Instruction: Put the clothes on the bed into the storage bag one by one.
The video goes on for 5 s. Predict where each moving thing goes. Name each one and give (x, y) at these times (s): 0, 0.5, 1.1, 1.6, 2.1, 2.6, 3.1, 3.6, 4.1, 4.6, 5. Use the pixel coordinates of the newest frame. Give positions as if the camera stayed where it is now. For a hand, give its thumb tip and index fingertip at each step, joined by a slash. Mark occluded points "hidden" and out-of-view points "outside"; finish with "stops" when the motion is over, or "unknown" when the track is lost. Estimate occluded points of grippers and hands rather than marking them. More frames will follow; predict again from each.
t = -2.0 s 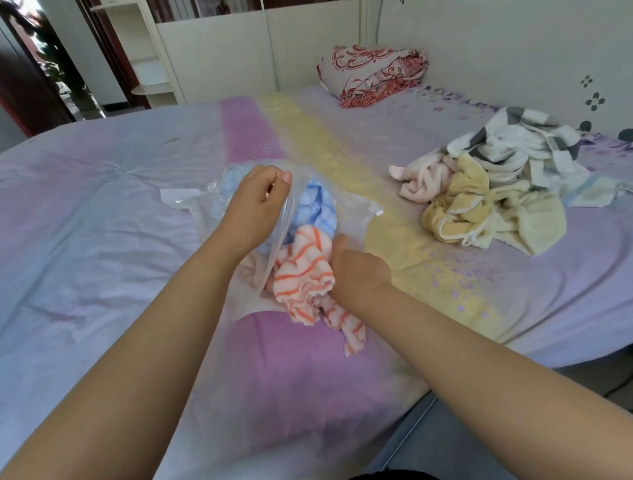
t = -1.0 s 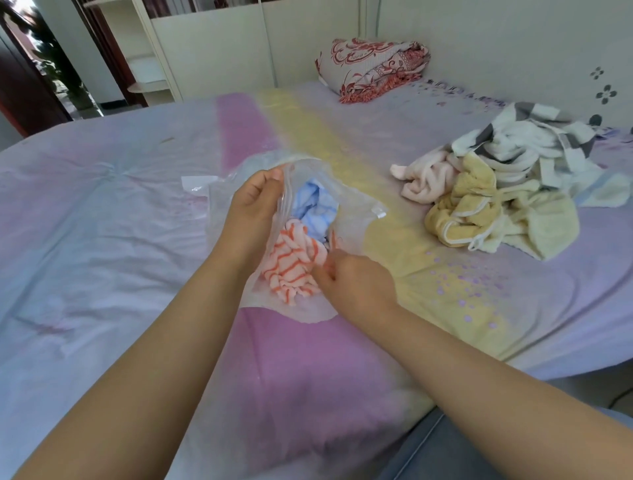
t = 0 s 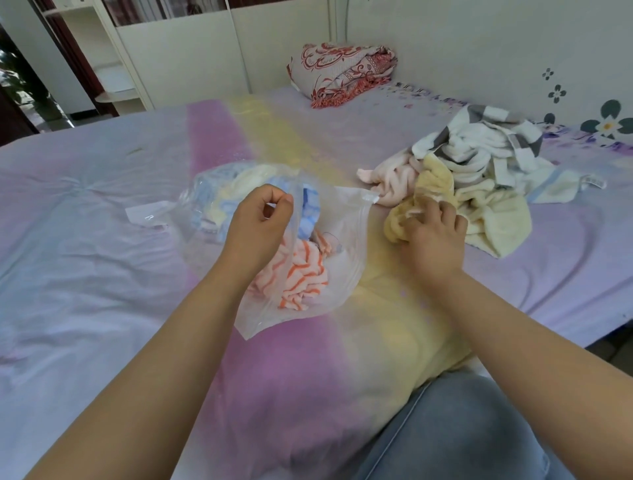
clear plastic storage bag: (282, 233) (271, 232) (273, 240) (239, 227) (253, 243) (235, 245) (242, 246) (254, 243) (275, 240) (266, 237) (268, 237)
mustard yellow cloth: (423, 196) (368, 271) (365, 310) (345, 261) (256, 273) (221, 253) (215, 246) (204, 235) stops
pale cream cloth: (497, 218) (497, 218) (497, 218) (497, 218) (497, 218) (497, 218) (497, 218) (497, 218) (473, 215) (380, 253) (370, 277)
left hand: (286, 196)/(282, 215) (261, 191)/(270, 204) (274, 210)/(273, 200) (259, 242)/(265, 264) (216, 244)/(224, 224) (176, 251)/(197, 246) (184, 242)/(202, 230) (219, 241)/(231, 225) (254, 242)/(260, 234) (245, 242)/(253, 230) (242, 244)/(251, 229)
right hand: (420, 236)/(418, 235) (337, 279)/(345, 256) (350, 337)/(351, 303) (355, 262)/(347, 260) (252, 287)/(255, 279) (197, 284)/(188, 293) (235, 286)/(226, 288) (333, 255)/(322, 247) (439, 246)/(447, 245) (318, 270)/(329, 259) (386, 259)/(393, 277)

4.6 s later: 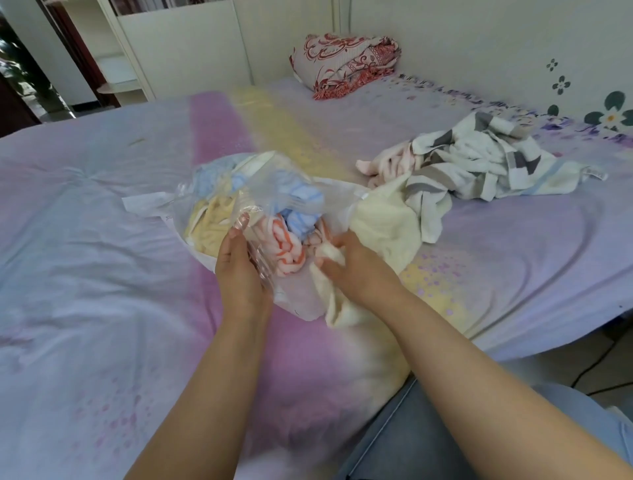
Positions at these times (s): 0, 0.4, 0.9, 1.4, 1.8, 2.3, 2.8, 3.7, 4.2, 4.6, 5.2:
clear plastic storage bag: (267, 223) (268, 223) (256, 218) (261, 223) (257, 222) (255, 230) (248, 237) (252, 234) (264, 232) (275, 222) (276, 222)
pale cream cloth: (378, 238) (369, 263) (384, 252) (349, 343) (301, 276) (256, 260) (240, 250) (216, 232) (207, 224) stops
grey and white striped cloth: (475, 158) (475, 158) (475, 158) (475, 158) (475, 158) (475, 158) (475, 158) (475, 158) (475, 158) (457, 182) (435, 212)
left hand: (246, 227)/(254, 216) (243, 229)/(252, 215) (236, 223)/(249, 207) (228, 225)/(243, 209) (223, 225)/(238, 207) (213, 246)/(231, 230) (200, 249)/(212, 226) (182, 231)/(190, 211) (226, 219)/(230, 192) (248, 211)/(250, 186) (250, 204)/(251, 182)
right hand: (318, 255)/(328, 246) (385, 247)/(392, 264) (415, 141)/(388, 154) (339, 310)/(342, 265) (299, 320)/(307, 266) (252, 265)/(262, 245) (226, 280)/(215, 286) (245, 267)/(233, 264) (350, 276)/(340, 243) (411, 214)/(433, 207) (392, 208)/(397, 205)

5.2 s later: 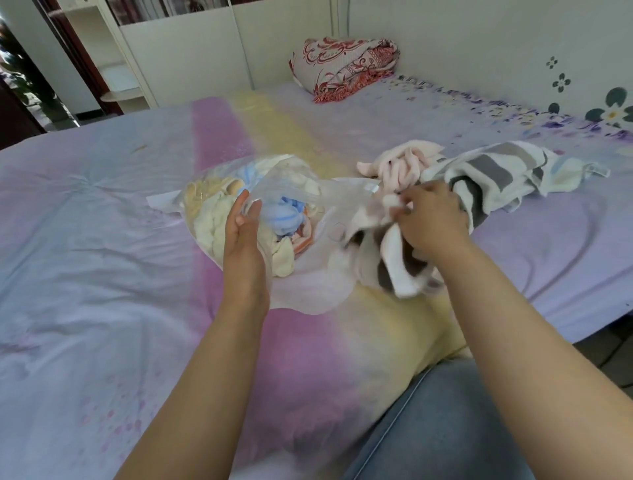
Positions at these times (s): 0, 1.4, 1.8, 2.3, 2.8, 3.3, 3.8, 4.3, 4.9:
clear plastic storage bag: (277, 226) (267, 208) (277, 224) (272, 226) (270, 233) (270, 233) (268, 241) (258, 237) (278, 227)
grey and white striped cloth: (435, 213) (323, 302) (349, 306) (290, 267) (295, 313) (283, 268) (278, 239) (259, 242) (241, 223)
left hand: (251, 208)/(252, 186) (248, 203)/(255, 187) (257, 209)/(263, 185) (251, 213)/(271, 194) (247, 215)/(260, 196) (251, 221)/(272, 207) (234, 223)/(258, 207) (206, 219)/(231, 202) (259, 209)/(269, 186)
right hand: (393, 209)/(398, 206) (310, 241)/(344, 216) (355, 321)/(363, 269) (285, 247)/(303, 230) (290, 343)/(298, 311) (303, 259)/(300, 265) (258, 277)/(250, 253) (250, 276)/(232, 264) (401, 231)/(389, 227)

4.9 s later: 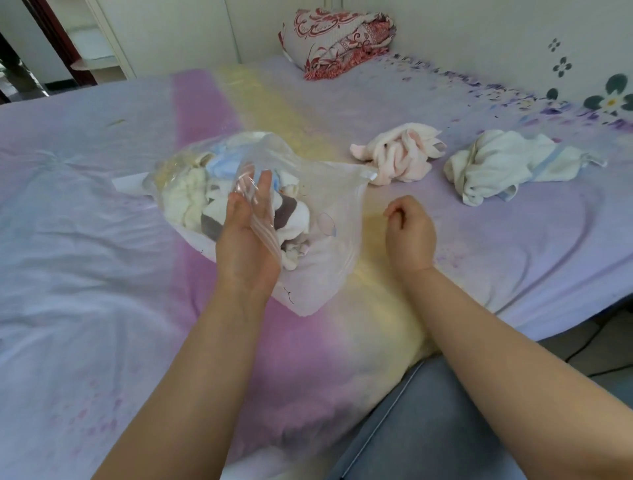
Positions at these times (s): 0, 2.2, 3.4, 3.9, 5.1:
clear plastic storage bag: (267, 213) (240, 190) (254, 211) (253, 211) (265, 206)
white cloth with blue stripe: (514, 164) (341, 268) (314, 201) (318, 223) (317, 225)
left hand: (246, 192)/(257, 167) (267, 190)/(285, 181) (269, 214)/(292, 210) (279, 206)/(291, 199) (278, 198)/(293, 184)
right hand: (398, 219)/(385, 214) (364, 238)/(347, 223) (291, 213)/(297, 217) (277, 253)/(305, 224) (388, 197)/(396, 197)

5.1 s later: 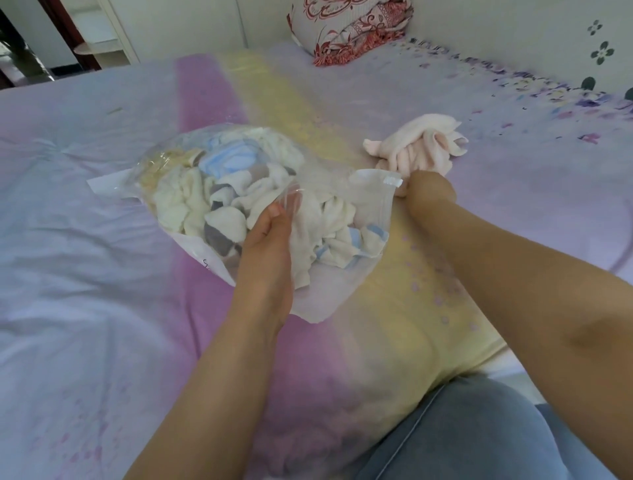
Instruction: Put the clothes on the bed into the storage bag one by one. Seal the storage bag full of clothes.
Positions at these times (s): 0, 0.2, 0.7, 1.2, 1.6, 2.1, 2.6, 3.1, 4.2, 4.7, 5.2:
clear plastic storage bag: (267, 213) (260, 212) (257, 221) (252, 216) (249, 216) (250, 218) (245, 211) (243, 213) (240, 206) (250, 206) (241, 166)
light pink cloth: (419, 148) (421, 155) (400, 241) (433, 262) (351, 266) (346, 264) (317, 224) (299, 245) (299, 245) (299, 245) hidden
left hand: (283, 203)/(300, 187) (290, 204)/(303, 190) (291, 207)/(297, 192) (280, 205)/(300, 186) (298, 215)/(312, 194) (306, 236)/(323, 209) (288, 237)/(303, 216) (318, 285)/(327, 255) (310, 310)/(319, 288) (263, 303)/(264, 301) (256, 203)/(223, 186)
right hand: (404, 199)/(412, 198) (416, 203)/(421, 202) (385, 205)/(400, 172) (430, 254)/(430, 252) (324, 278)/(336, 255) (313, 285)/(323, 238) (313, 273)/(313, 246) (350, 201)/(321, 220) (364, 263)/(360, 264) (332, 273)/(326, 267) (334, 152)/(353, 145)

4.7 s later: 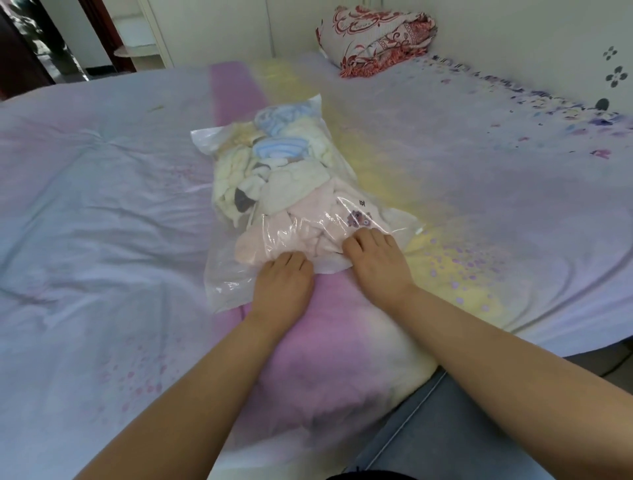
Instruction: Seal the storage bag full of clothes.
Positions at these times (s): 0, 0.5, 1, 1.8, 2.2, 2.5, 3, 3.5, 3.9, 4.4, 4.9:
clear plastic storage bag: (292, 193) (299, 152) (303, 108) (307, 119) (303, 121) (310, 126) (302, 138) (305, 159) (298, 169) (302, 160) (306, 161)
left hand: (296, 280)/(297, 278) (312, 182)/(282, 169) outside outside outside outside outside outside outside outside outside
right hand: (360, 256)/(354, 251) (376, 146)/(392, 141) outside outside outside outside outside outside outside outside outside

